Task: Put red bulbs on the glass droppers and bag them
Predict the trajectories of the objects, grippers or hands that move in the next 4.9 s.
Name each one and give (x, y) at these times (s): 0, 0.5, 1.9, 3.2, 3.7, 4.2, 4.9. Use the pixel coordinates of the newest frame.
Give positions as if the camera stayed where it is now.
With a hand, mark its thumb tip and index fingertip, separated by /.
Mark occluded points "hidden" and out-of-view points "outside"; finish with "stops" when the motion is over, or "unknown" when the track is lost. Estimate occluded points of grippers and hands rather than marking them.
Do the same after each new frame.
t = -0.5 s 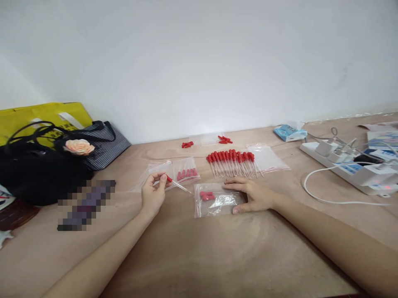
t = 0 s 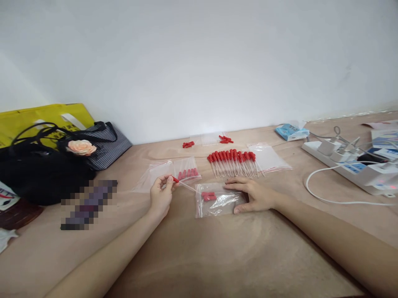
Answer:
glass dropper with red bulb: (183, 185) (186, 184) (213, 192) (214, 188) stops
glass dropper with red bulb: (213, 166) (213, 166) (213, 166) (213, 166) (213, 166) (209, 166) (176, 187)
left hand: (174, 175)/(171, 177) (174, 177)/(170, 179) (205, 191)/(206, 189) (197, 190)/(195, 193) (209, 162)/(206, 161) (207, 149)/(206, 150) (167, 177)/(164, 176)

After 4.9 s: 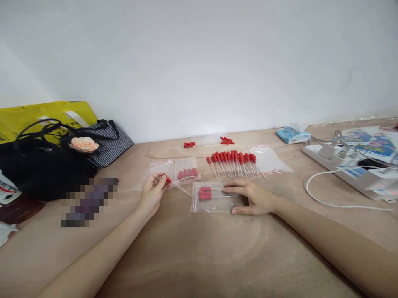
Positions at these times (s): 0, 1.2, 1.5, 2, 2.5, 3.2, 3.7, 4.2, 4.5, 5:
glass dropper with red bulb: (177, 185) (202, 199) (213, 198) stops
glass dropper with red bulb: (211, 167) (211, 167) (211, 167) (211, 167) (211, 167) (211, 169) (173, 181) (178, 193) (197, 199) (210, 202)
left hand: (168, 175)/(165, 174) (191, 201)/(189, 197) (198, 204)/(192, 199) (199, 200)/(196, 203) (198, 202)/(196, 199) (210, 152)/(208, 152) (163, 168)/(161, 168) (167, 183)/(164, 182) (188, 200)/(183, 198) (194, 204)/(190, 201)

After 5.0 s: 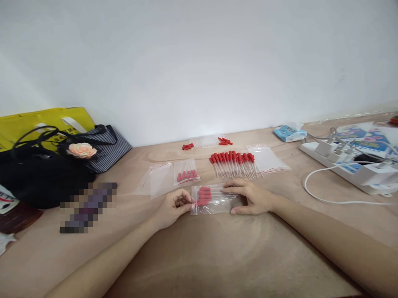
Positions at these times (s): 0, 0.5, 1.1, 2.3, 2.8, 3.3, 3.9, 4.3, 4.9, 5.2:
clear zip bag: (215, 199) (217, 200) (217, 201) (181, 168) (178, 166) stops
clear zip bag: (162, 180) (162, 180) (162, 180) (162, 180) (159, 180) (156, 181) (218, 198) (220, 200) (222, 199) (224, 199)
left hand: (194, 206)/(190, 203) (199, 206)/(194, 197) (207, 196)/(205, 188) (178, 168)/(176, 166) unknown
right hand: (234, 216)/(221, 192) (234, 216)/(221, 191) (235, 218)/(219, 193) (235, 217)/(220, 187) (235, 217)/(221, 188) (235, 217)/(220, 187) (234, 186)/(229, 177) (229, 214)/(220, 195) (233, 215)/(222, 195) (232, 214)/(222, 195)

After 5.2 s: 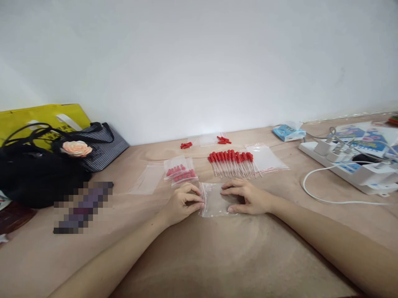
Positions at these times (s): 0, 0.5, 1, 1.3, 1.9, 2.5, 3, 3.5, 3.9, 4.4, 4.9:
glass dropper with red bulb: hidden hidden hidden hidden hidden (213, 166) (208, 161) (177, 186) (169, 190) (179, 200) (205, 199)
glass dropper with red bulb: hidden hidden hidden hidden hidden hidden (206, 163) (182, 188) (178, 195) stops
left hand: (203, 204)/(204, 204) (205, 219)/(220, 206) (200, 213)/(209, 214) (210, 220)/(215, 221) (199, 165)/(198, 168) (220, 154)/(213, 155) (206, 154)/(200, 156) (175, 188)/(168, 188) (164, 192)/(158, 191) (173, 202)/(166, 199) (198, 202)/(200, 197)
right hand: (230, 214)/(220, 195) (231, 218)/(218, 188) (242, 212)/(226, 186) (229, 214)/(220, 175) (233, 217)/(221, 181) stops

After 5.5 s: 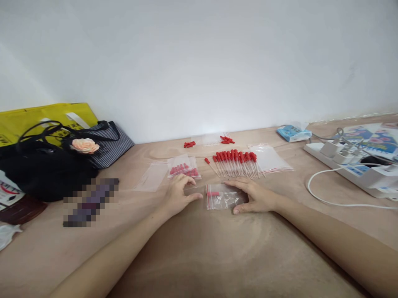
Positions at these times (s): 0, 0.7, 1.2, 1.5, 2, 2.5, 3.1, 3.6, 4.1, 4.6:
clear zip bag: (226, 196) (226, 197) (226, 196) (226, 195) (220, 198) stops
glass dropper with red bulb: (182, 195) (182, 198) (215, 198) (223, 197) (217, 195) stops
glass dropper with red bulb: (211, 168) (211, 168) (211, 168) (211, 168) (211, 168) (211, 168) (210, 165) (175, 190) (189, 188) (212, 187)
left hand: (201, 195)/(195, 187) (175, 199)/(173, 200) (205, 199)/(205, 196) (210, 197)/(207, 195) (202, 204)/(200, 201) (196, 187)/(197, 188) (205, 161)/(202, 159) (166, 190)/(162, 189) (181, 189)/(176, 188) (201, 190)/(197, 184)

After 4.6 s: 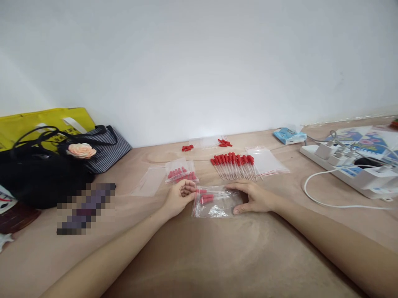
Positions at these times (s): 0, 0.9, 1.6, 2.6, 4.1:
glass dropper with red bulb: (216, 169) (216, 169) (216, 169) (205, 164) (207, 200)
left hand: (199, 194)/(195, 188) (201, 197)/(202, 188) (198, 180)/(198, 176) (199, 151)/(197, 154) (197, 203)/(195, 197)

